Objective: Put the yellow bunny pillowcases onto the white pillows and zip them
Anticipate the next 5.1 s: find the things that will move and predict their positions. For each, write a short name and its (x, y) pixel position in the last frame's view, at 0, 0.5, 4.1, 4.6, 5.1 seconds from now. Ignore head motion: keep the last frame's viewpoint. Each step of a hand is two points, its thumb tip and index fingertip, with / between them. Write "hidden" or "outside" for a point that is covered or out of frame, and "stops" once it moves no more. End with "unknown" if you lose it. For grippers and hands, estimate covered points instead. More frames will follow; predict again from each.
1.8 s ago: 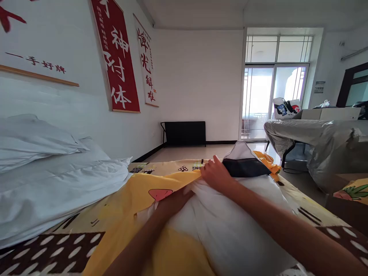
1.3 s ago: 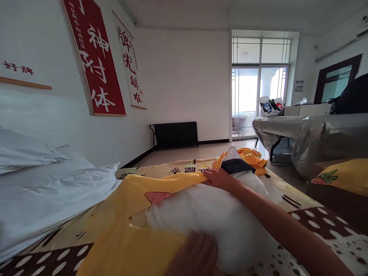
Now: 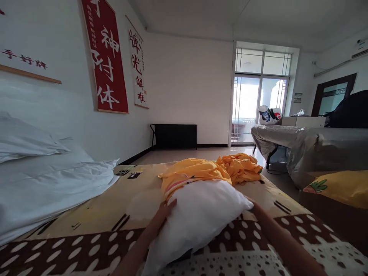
yellow bunny pillowcase: (194, 172) (202, 179) (197, 205) (197, 187) (198, 175)
white pillow: (198, 215) (213, 225) hidden (212, 235) (212, 235)
left hand: (174, 195)/(171, 198) (180, 203)/(183, 196) (146, 253)/(157, 222) (157, 197)/(154, 205) (156, 155)/(152, 165)

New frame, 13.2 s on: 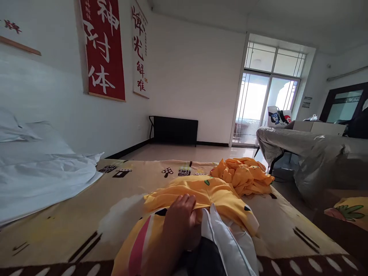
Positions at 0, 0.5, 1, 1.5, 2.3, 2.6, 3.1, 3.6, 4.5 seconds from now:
yellow bunny pillowcase: (193, 195) (194, 197) (193, 201) (184, 192) (214, 183) (216, 184) (229, 177) (230, 178) (153, 145)
white pillow: (224, 245) (225, 256) (238, 273) (213, 229) (219, 236) (222, 230) (256, 217) (266, 223) (181, 198)
left hand: (191, 208)/(195, 208) (208, 219)/(208, 219) (217, 227)/(220, 226) (182, 207)/(185, 204) (197, 206)/(200, 203) (184, 202)/(190, 195) (202, 224)/(211, 223) (214, 227)/(223, 222) (134, 218)/(135, 215)

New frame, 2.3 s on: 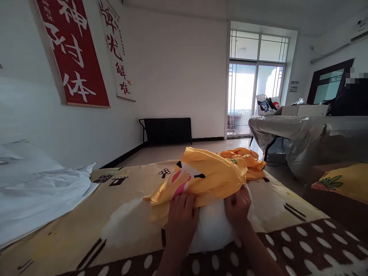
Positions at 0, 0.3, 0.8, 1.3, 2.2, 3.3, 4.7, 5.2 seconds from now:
yellow bunny pillowcase: (204, 178) (207, 178) (215, 170) (216, 171) (137, 151) (204, 176) (234, 182) (235, 184)
white pillow: (212, 224) (215, 218) (246, 202) (251, 205) (170, 196) (213, 263) (210, 275) (210, 273)
left hand: (190, 201)/(193, 198) (178, 199)/(182, 193) (193, 216)/(202, 213) (204, 216)/(213, 211) (128, 221)/(129, 219) (156, 215)/(164, 206) (172, 195)/(182, 186) (162, 182)/(171, 180)
right hand: (227, 189)/(224, 189) (198, 248)/(197, 236) (198, 211)/(193, 206) (194, 218)/(188, 211) (194, 168)/(199, 168) (202, 203)/(211, 194) (188, 202)/(182, 192) (175, 229)/(163, 226)

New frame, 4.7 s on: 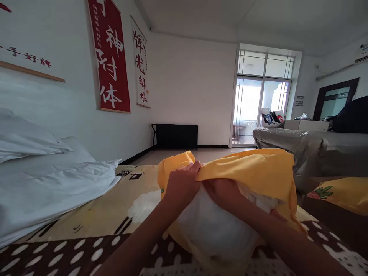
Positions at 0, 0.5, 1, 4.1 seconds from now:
yellow bunny pillowcase: (233, 170) (234, 176) (237, 173) (194, 232)
white pillow: (216, 222) (215, 231) (220, 222) hidden
left hand: (195, 174)/(200, 171) (186, 169)/(190, 170) (197, 174)/(204, 167) (157, 173)/(144, 188)
right hand: (204, 181)/(199, 176) (193, 201)/(184, 199) (190, 187)/(187, 180) (245, 176)/(254, 180)

